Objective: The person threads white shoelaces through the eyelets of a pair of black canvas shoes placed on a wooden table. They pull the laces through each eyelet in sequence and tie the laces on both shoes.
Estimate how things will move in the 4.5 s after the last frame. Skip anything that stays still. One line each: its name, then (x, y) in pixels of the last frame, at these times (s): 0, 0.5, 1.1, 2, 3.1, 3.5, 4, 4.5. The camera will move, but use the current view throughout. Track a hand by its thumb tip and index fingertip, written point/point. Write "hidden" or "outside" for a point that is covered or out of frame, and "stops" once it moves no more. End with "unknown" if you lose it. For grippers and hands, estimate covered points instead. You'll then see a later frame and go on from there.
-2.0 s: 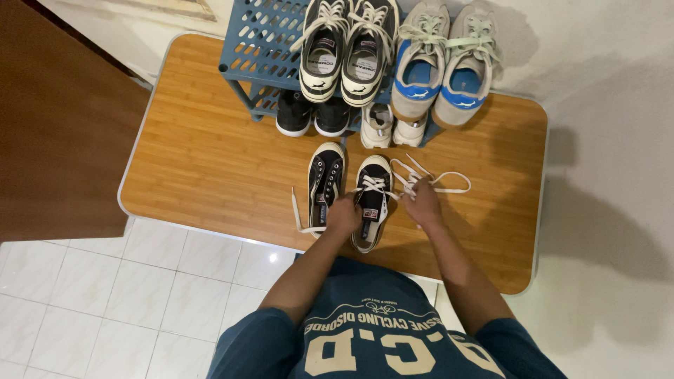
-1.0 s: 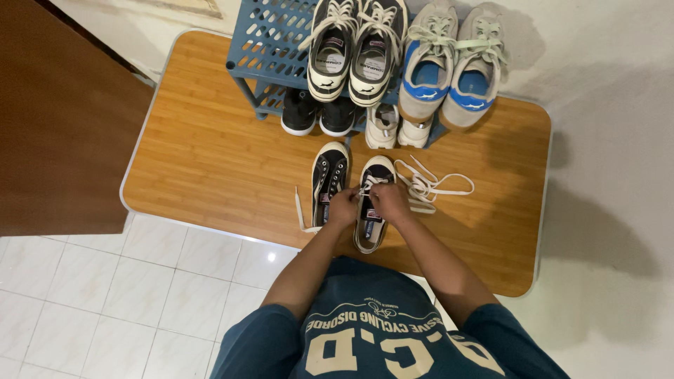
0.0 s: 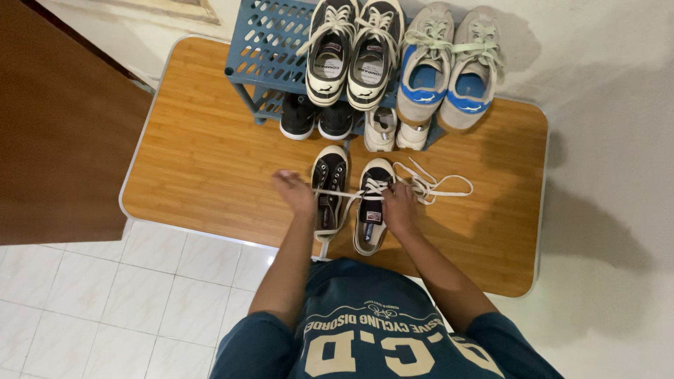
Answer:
black canvas shoe: (372, 206) (373, 205) (374, 206) (377, 200) (391, 208) stops
white shoelace: (364, 192) (370, 189) (366, 192) (378, 186) (383, 187) (389, 184) (385, 192) (386, 192)
left hand: (286, 169)/(288, 170) (353, 191)/(357, 185) (325, 197)/(315, 195) (358, 194)/(358, 189) (353, 172)/(352, 170) (387, 185)/(385, 182) (366, 183)/(374, 175) (373, 193)/(373, 190)
right hand: (385, 202)/(383, 195) (382, 199)/(383, 193) (382, 199)/(384, 191) (388, 204)/(390, 206) (399, 194)/(396, 199) (389, 189)/(388, 194) (394, 199)/(394, 202) (391, 198)/(392, 200)

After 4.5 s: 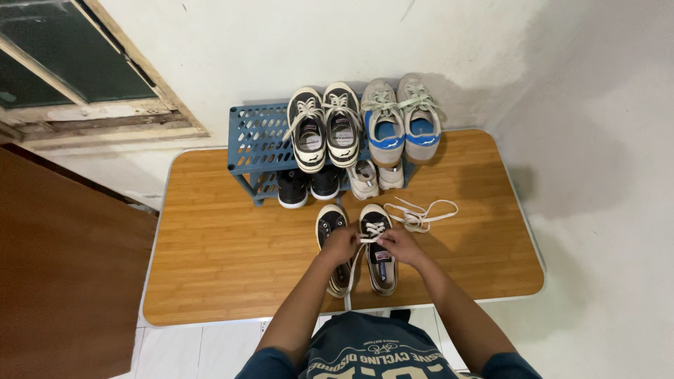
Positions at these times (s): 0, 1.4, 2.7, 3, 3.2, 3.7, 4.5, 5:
left hand: (359, 239)/(358, 237) (377, 246)/(374, 243) (373, 238)/(373, 238) (374, 246)/(376, 242) (377, 247)/(378, 240) (382, 256)/(383, 245) (365, 252)/(371, 248) (357, 249)/(364, 245)
right hand: (377, 240)/(378, 241) (395, 239)/(393, 234) (382, 241)/(382, 236) (383, 247)/(383, 240) (382, 247)/(383, 241) (388, 239)/(387, 243) (394, 233)/(394, 229) (393, 243)/(393, 242)

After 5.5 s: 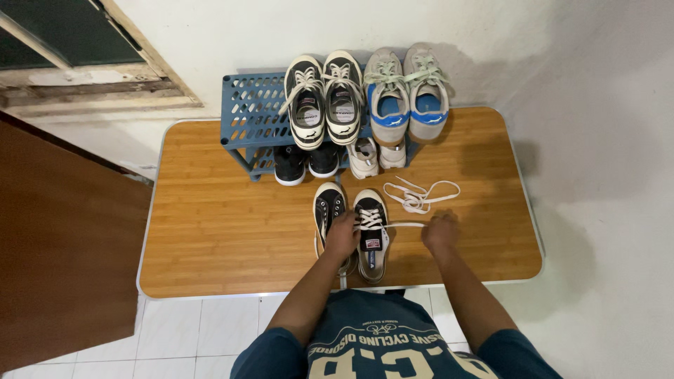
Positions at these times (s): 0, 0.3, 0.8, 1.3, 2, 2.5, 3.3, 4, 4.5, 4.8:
white shoelace: (376, 223) (371, 222) (375, 222) (368, 223) (365, 221) (360, 223) (360, 223) (359, 219) (370, 216) (371, 209)
left hand: (358, 231)/(358, 215) (359, 233)/(352, 214) (359, 232)/(356, 223) (354, 232)/(356, 227) (353, 230)/(351, 229) (349, 232)/(348, 232) (327, 222)/(320, 223) (346, 218)/(348, 209) (366, 218)/(365, 215) (368, 219)/(365, 209)
right hand: (427, 227)/(435, 222) (389, 229)/(384, 218) (415, 220)/(417, 220) (385, 230)/(383, 225) (386, 224)/(383, 222) (375, 227)/(374, 224) (394, 221)/(396, 221) (384, 215)/(383, 218) (394, 216)/(392, 217) (406, 207)/(404, 209)

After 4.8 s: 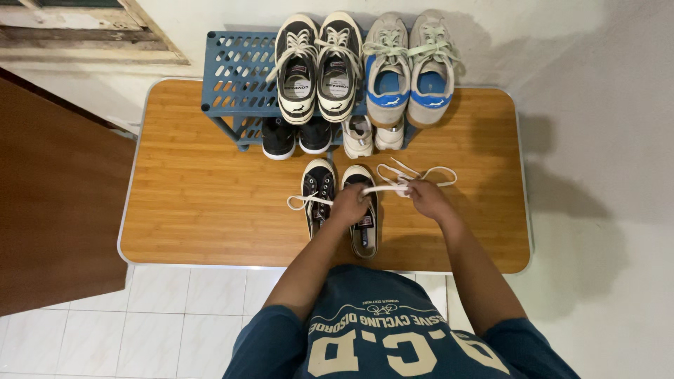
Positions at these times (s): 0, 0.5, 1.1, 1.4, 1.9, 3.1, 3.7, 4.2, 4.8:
white shoelace: (372, 189) (370, 186) (368, 191) (371, 197) (360, 199) (353, 199) (352, 201) (360, 198) (365, 195)
left hand: (368, 199)/(365, 189) (363, 182)/(360, 181) (355, 196)/(347, 194) (357, 216)/(351, 214) (348, 212)/(346, 209) (343, 208)/(344, 207) (295, 184)/(294, 181) (347, 212)/(349, 199) (354, 209)/(357, 207)
right hand: (408, 190)/(406, 191) (397, 190)/(396, 192) (430, 167)/(425, 165) (455, 161)/(459, 148) (394, 182)/(394, 179) (357, 212)/(356, 209) (375, 210)/(373, 203) (377, 206)/(380, 198) (379, 206)/(386, 196)

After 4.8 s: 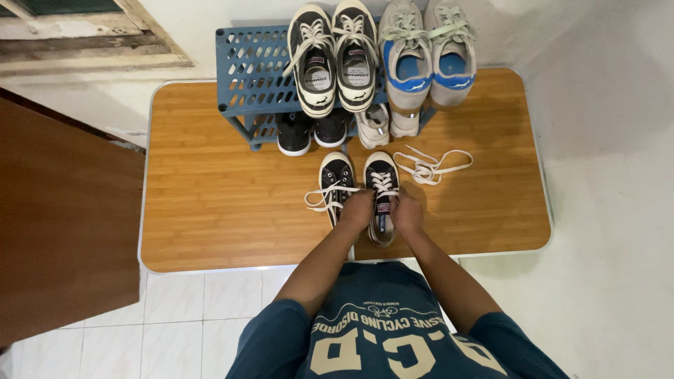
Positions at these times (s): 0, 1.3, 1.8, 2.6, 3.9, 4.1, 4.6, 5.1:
white shoelace: (378, 186) (379, 188) (378, 188) (370, 193) (377, 188) (377, 186) (385, 188) (393, 189)
left hand: (368, 201)/(371, 199) (375, 204)/(374, 203) (366, 200)/(367, 200) (292, 179)/(297, 176) (369, 191)/(374, 181) (375, 190)/(376, 178) (373, 190)/(375, 189) (393, 198)/(392, 195)
right hand: (393, 197)/(400, 186) (405, 194)/(401, 191) (400, 195)/(395, 190) (401, 197)/(396, 190) (384, 179)/(380, 182) (386, 179)/(383, 178) (399, 193)/(405, 189) (404, 195)/(402, 197)

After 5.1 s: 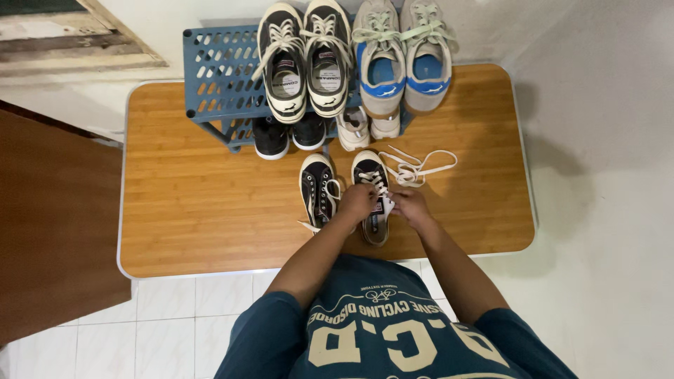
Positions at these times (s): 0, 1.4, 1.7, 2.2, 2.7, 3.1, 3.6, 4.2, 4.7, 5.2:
left hand: (377, 197)/(375, 194) (370, 202)/(369, 193) (365, 201)/(367, 191) (361, 198)/(363, 191) (358, 198)/(361, 188) (357, 198)/(359, 188) (360, 198)/(354, 191) (351, 197)/(350, 195) (321, 187)/(313, 188) (290, 171)/(281, 164)
right hand: (389, 193)/(388, 195) (396, 192)/(395, 190) (414, 188)/(414, 186) (396, 196)/(398, 198) (389, 199)/(389, 188) (388, 195)/(388, 195) (388, 197)/(387, 192) (387, 197)/(381, 192) (413, 189)/(417, 189) (441, 174)/(435, 172)

